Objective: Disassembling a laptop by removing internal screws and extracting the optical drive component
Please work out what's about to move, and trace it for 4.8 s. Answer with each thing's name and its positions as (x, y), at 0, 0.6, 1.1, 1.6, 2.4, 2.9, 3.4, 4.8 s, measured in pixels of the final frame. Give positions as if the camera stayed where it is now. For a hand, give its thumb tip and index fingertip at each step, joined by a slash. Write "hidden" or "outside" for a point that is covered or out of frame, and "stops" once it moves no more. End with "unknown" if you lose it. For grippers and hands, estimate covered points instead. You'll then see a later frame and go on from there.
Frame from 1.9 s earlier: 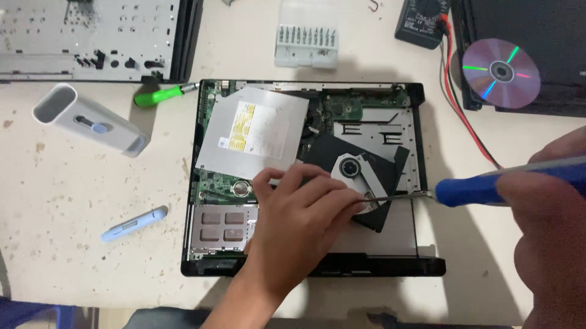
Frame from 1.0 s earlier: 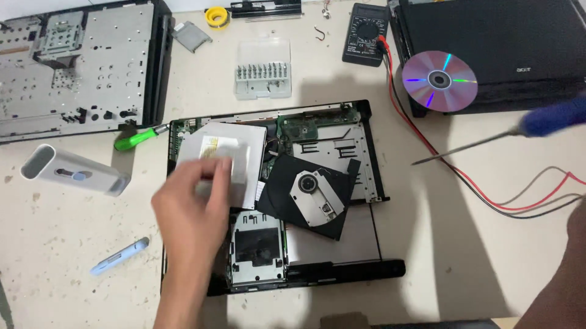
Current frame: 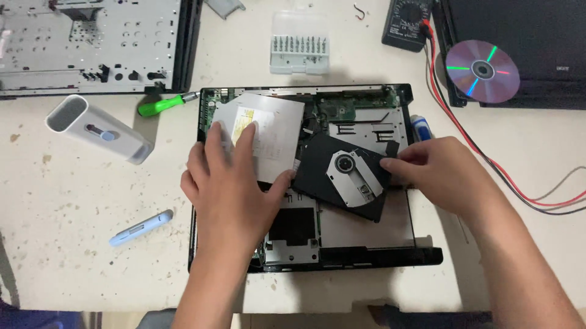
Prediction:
black optical drive tray with metal underside: (345, 176) (367, 155) (349, 132) (335, 161) (331, 173) (328, 169) (312, 150) (306, 162)
silver drive cover with yellow label: (259, 137) (264, 135) (271, 135) (280, 134) (257, 147) stops
left hand: (288, 173)/(248, 128) (271, 154)/(211, 92) (243, 147)/(206, 100) (277, 185)/(294, 133) (326, 184)/(338, 184) (319, 178)/(334, 179) (292, 177)/(282, 163) (311, 164)/(302, 142)
right hand: (382, 163)/(393, 180) (416, 138)/(412, 133) (382, 137)/(382, 129) (361, 158)/(359, 150) (356, 168)/(349, 169) (374, 131)/(357, 149) (382, 148)/(374, 107) (345, 178)/(333, 166)

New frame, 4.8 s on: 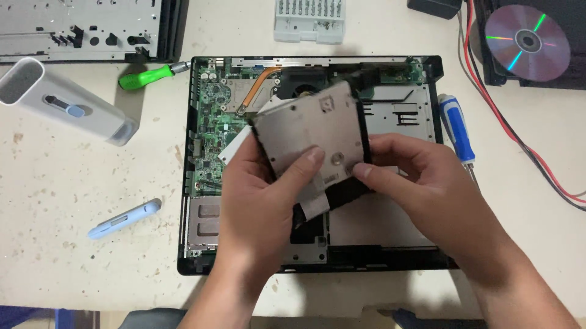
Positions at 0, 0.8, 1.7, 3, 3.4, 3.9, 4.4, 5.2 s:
black optical drive tray with metal underside: (313, 148) (336, 170) (321, 160) (312, 152) (315, 154) (318, 156) stops
left hand: (318, 150)/(308, 124) (338, 165)/(333, 133) (323, 163)/(312, 123) (312, 156)/(299, 117) (314, 156)/(303, 118) (319, 157)/(307, 126) (317, 157)/(307, 123) (319, 156)/(307, 119)
right hand: (358, 168)/(344, 153) (362, 177)/(345, 162) (369, 201)/(349, 177) (378, 228)/(366, 155) (378, 215)/(373, 144) (382, 247)/(381, 115) (385, 228)/(379, 117) (380, 221)/(360, 131)

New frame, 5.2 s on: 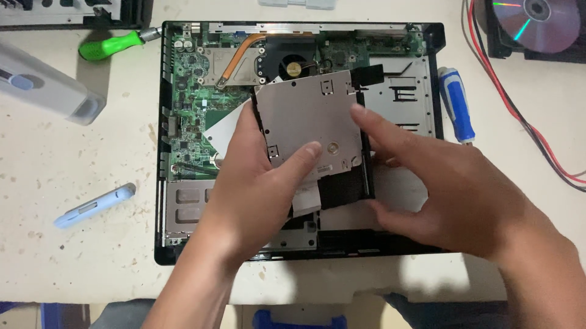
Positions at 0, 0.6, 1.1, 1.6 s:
right hand: (378, 210)/(359, 112) (377, 214)/(356, 113) (378, 216)/(353, 114) (382, 217)/(410, 69)

